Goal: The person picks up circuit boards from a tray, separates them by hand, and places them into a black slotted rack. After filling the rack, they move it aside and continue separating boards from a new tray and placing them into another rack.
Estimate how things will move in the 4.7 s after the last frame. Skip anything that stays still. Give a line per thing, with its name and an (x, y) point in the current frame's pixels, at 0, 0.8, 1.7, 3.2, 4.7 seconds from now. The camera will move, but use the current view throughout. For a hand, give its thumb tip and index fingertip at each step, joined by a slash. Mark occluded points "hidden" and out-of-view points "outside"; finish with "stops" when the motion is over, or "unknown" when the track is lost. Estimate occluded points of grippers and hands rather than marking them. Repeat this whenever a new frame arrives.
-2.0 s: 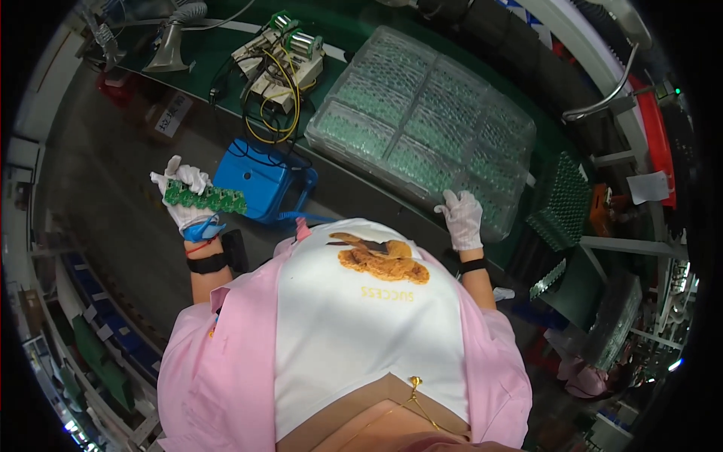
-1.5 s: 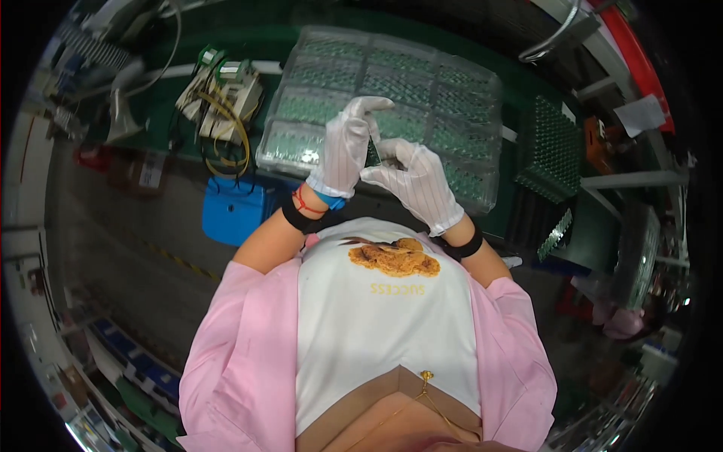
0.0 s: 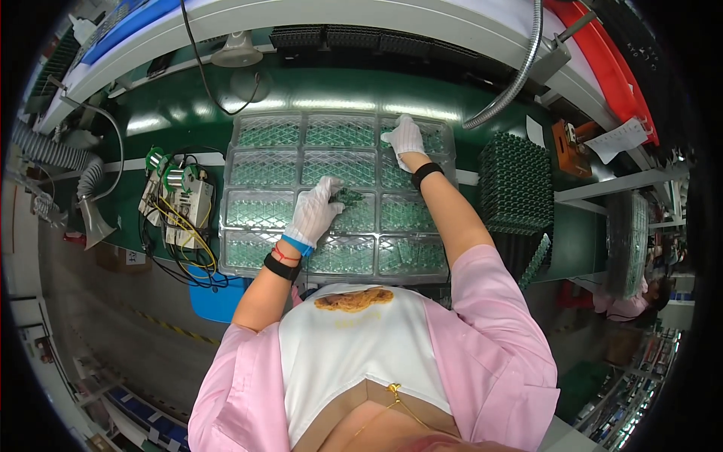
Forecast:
green circuit board strip: (345, 198) (367, 204) (354, 182) (361, 190) (378, 194)
left hand: (344, 206)/(342, 187) (359, 217)/(363, 214) (347, 190)/(348, 152) (360, 178)/(358, 168) (375, 196)/(375, 194)
right hand: (385, 130)/(398, 126) (375, 189)/(376, 183) (365, 171)/(371, 172) (366, 178)/(376, 182) (387, 187)/(391, 197)

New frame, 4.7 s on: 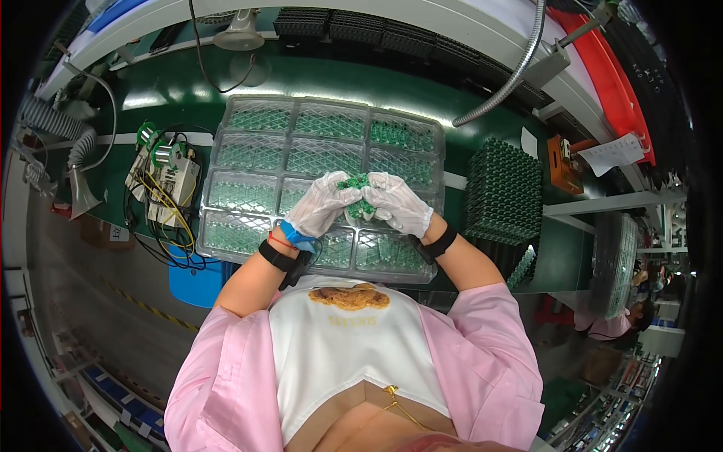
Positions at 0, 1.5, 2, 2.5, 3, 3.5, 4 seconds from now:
green circuit board strip: (521, 267) (521, 267) (521, 267) (510, 286) (516, 273) (463, 263) (349, 265)
left hand: (356, 198)/(356, 194) (306, 169)/(293, 153) (288, 186)/(296, 172) (298, 200)/(303, 188) (328, 218)/(333, 205) (372, 276)/(392, 247) (334, 276)/(336, 262)
right hand: (368, 190)/(371, 199) (418, 135)/(426, 134) (465, 201)/(470, 198) (501, 301)/(496, 310) (511, 287)/(508, 290) (500, 325)/(509, 321) (345, 284)/(361, 269)

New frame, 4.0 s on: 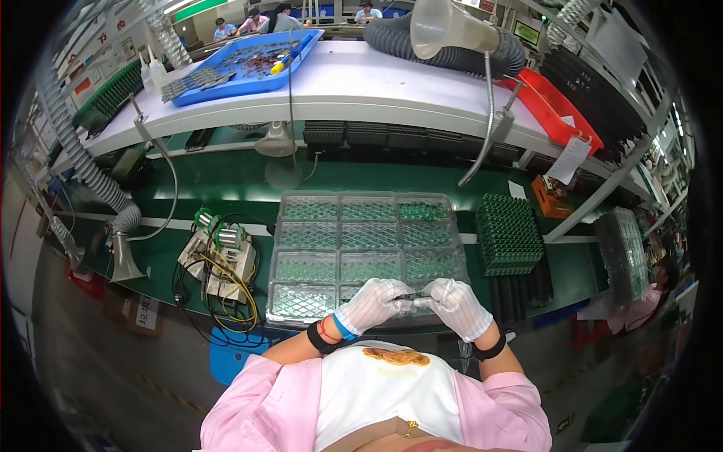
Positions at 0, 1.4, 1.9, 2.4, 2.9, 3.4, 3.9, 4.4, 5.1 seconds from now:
green circuit board strip: (415, 297) (371, 271) (366, 266) (361, 258) (302, 280) (319, 287) (323, 274) (330, 282) (331, 275)
left hand: (410, 303)/(409, 293) (368, 269)/(368, 263) (377, 271)/(368, 271) (370, 276)/(368, 274) (311, 283)/(309, 277) (315, 287)/(307, 281) (327, 285)/(318, 277) (336, 290)/(326, 284) (331, 289)/(320, 283)
right hand: (421, 303)/(430, 290) (420, 215)/(423, 207) (366, 259)/(368, 247) (359, 260)/(362, 251) (355, 193)/(351, 192) (347, 213)/(355, 205) (333, 253)/(329, 245) (347, 212)/(348, 220) (339, 225)/(340, 221)

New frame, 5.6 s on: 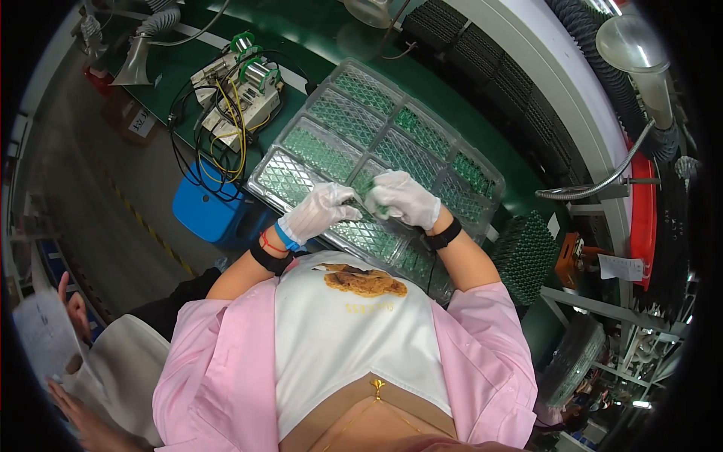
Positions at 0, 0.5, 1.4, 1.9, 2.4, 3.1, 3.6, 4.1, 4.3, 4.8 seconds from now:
green circuit board strip: (361, 205) (342, 179) (363, 170) (353, 191) (391, 223) (393, 223) (333, 204) (272, 186) (274, 193) (292, 193)
left hand: (354, 221)/(354, 212) (337, 197)/(346, 190) (366, 185)/(355, 163) (365, 168)/(367, 172) (414, 195)/(405, 167) (414, 208)/(409, 199) (359, 174)/(371, 168) (265, 146)/(268, 142) (267, 149)/(269, 146) (284, 151)/(287, 149)
right hand: (375, 208)/(372, 208) (411, 122)/(424, 120) (371, 173)/(377, 170) (410, 144)/(393, 123) (440, 107)/(443, 103) (400, 114)/(390, 101) (412, 133)/(406, 129) (400, 152)/(405, 145) (393, 158)/(398, 146) (421, 133)/(432, 125)

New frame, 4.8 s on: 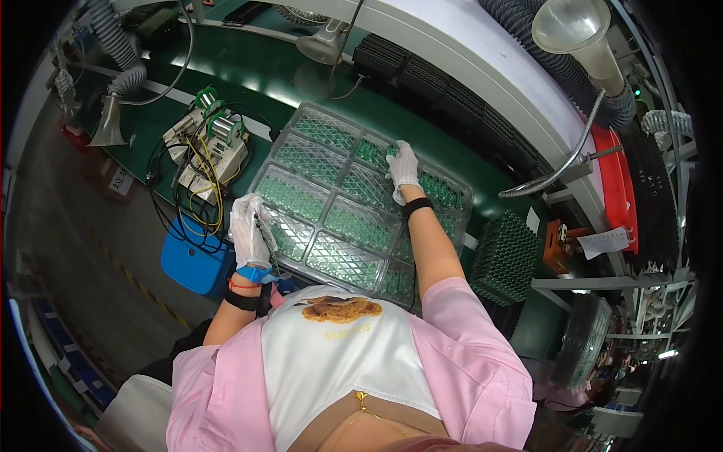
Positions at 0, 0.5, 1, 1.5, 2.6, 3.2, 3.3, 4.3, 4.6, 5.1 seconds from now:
green circuit board strip: (269, 237) (277, 240) (302, 220) (352, 212) (301, 231) (315, 225) (320, 233) (311, 222) (324, 235) (311, 232)
left hand: (254, 199)/(258, 195) (266, 204)/(271, 202) (291, 199)/(292, 191) (347, 234)/(336, 210) (302, 232)/(297, 220) (321, 238)/(313, 214) (321, 250)/(317, 231) (310, 227)/(295, 212) (326, 246)/(316, 230) (316, 230)/(309, 218)
right hand: (386, 155)/(396, 145) (385, 154)/(391, 147) (341, 190)/(341, 180) (355, 216)/(362, 198) (394, 161)/(399, 159) (327, 238)/(328, 224) (331, 244)/(329, 228) (380, 172)/(387, 162) (329, 237)/(331, 228) (405, 163)/(408, 163)

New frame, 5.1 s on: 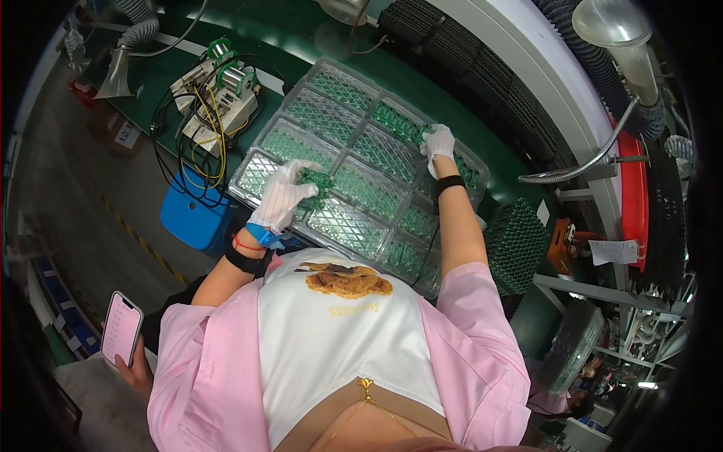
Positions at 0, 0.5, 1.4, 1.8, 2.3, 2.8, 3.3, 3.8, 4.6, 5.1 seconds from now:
green circuit board strip: (315, 188) (325, 183) (344, 177) (293, 189) (275, 175) (279, 183) (284, 184) (293, 171) (254, 117) (300, 68)
left hand: (321, 185)/(315, 173) (327, 190)/(329, 180) (351, 198)/(354, 195) (308, 197)/(310, 200) (277, 162)/(278, 161) (282, 171)/(282, 171) (282, 172)/(285, 168) (285, 183)/(286, 172) (259, 122)/(267, 107) (306, 61)/(310, 53)
right hand: (420, 130)/(423, 131) (414, 131)/(422, 123) (356, 176)/(355, 175) (344, 191)/(338, 179) (417, 127)/(423, 124) (416, 131)/(420, 127) (390, 128)/(394, 124) (290, 182)/(308, 178) (378, 178)/(384, 173) (416, 245)/(416, 247)

